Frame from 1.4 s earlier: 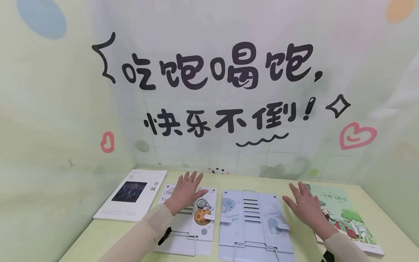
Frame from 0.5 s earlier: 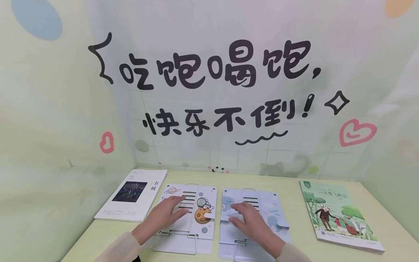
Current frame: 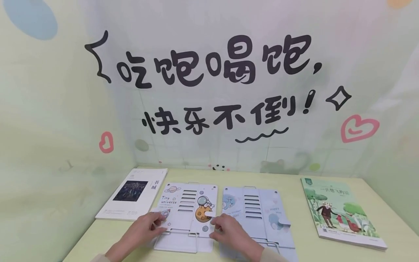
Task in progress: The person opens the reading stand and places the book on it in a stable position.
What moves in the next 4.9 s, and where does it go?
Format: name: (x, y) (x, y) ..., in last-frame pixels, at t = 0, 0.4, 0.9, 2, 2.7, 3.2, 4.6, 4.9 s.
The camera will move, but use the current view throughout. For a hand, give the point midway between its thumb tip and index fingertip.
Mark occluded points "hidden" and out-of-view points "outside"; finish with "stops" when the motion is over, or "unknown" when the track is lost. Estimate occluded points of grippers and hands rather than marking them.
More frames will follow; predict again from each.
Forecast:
left hand: (161, 225) (156, 229) (156, 235) (156, 236) (151, 237) (148, 239) (149, 243) (153, 238)
right hand: (204, 230) (197, 239) (195, 244) (191, 244) (191, 245) (190, 245) (186, 253) (197, 237)

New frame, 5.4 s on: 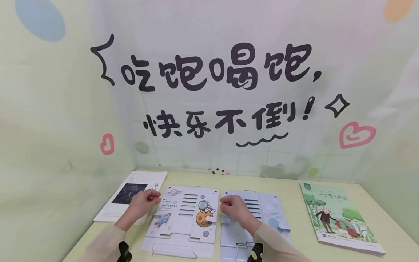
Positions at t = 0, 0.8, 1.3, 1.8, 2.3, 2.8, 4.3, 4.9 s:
white astronaut-print reading stand: (186, 220) (186, 218) (186, 219) (186, 217) (185, 211) (184, 209) (183, 213) (183, 213)
left hand: (154, 198) (157, 202) (157, 202) (157, 199) (154, 193) (152, 192) (198, 176) (203, 182)
right hand: (214, 204) (212, 204) (211, 205) (212, 201) (210, 198) (209, 196) (209, 201) (209, 201)

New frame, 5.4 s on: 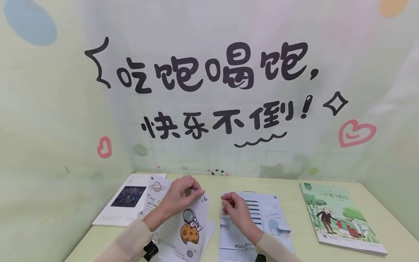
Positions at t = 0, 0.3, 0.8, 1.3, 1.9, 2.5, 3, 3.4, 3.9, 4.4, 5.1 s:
white astronaut-print reading stand: (174, 220) (174, 222) (172, 229) (171, 231) (169, 233) (174, 230) (179, 225) stops
left hand: (196, 193) (195, 204) (188, 217) (188, 221) (187, 224) (189, 222) (184, 208) (178, 203) (176, 203) (178, 204) (179, 204)
right hand: (216, 200) (214, 201) (212, 206) (212, 210) (209, 212) (214, 210) (223, 209) (225, 212) (206, 215) (200, 236) (199, 242)

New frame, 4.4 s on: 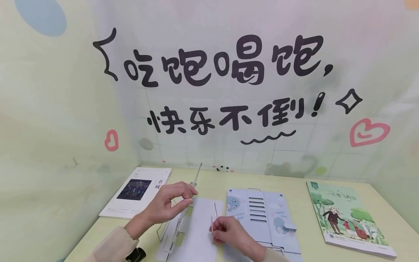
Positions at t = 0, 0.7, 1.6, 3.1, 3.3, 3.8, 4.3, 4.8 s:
left hand: (184, 202) (185, 202) (192, 205) (200, 209) (201, 209) (201, 210) (201, 185) (195, 174)
right hand: (206, 233) (204, 239) (204, 241) (204, 240) (205, 241) (205, 241) (200, 243) (182, 241)

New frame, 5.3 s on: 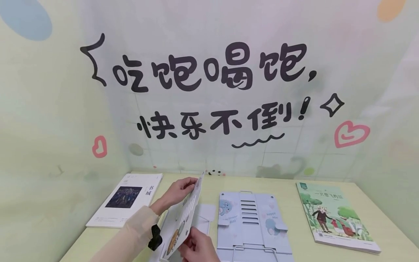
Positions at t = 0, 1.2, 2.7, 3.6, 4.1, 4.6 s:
white astronaut-print reading stand: (183, 221) (182, 214) (180, 198) stops
left hand: (191, 183) (170, 178) (146, 189) (141, 188) (112, 198) (100, 205)
right hand: (171, 241) (184, 235) (205, 195) (211, 186) (157, 229) (135, 242)

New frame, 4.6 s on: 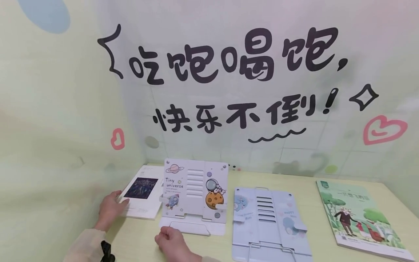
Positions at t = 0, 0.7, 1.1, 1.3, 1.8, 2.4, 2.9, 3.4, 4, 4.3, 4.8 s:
white book with dark cover picture: (143, 191) (144, 190) (144, 192) (142, 194) (136, 198) (128, 204) (125, 200) (157, 183) (190, 161) (191, 159) (191, 168)
right hand: (152, 233) (149, 221) (148, 222) (147, 224) (148, 226) (138, 230) (137, 218) (177, 194) (211, 176) (212, 175) (211, 183)

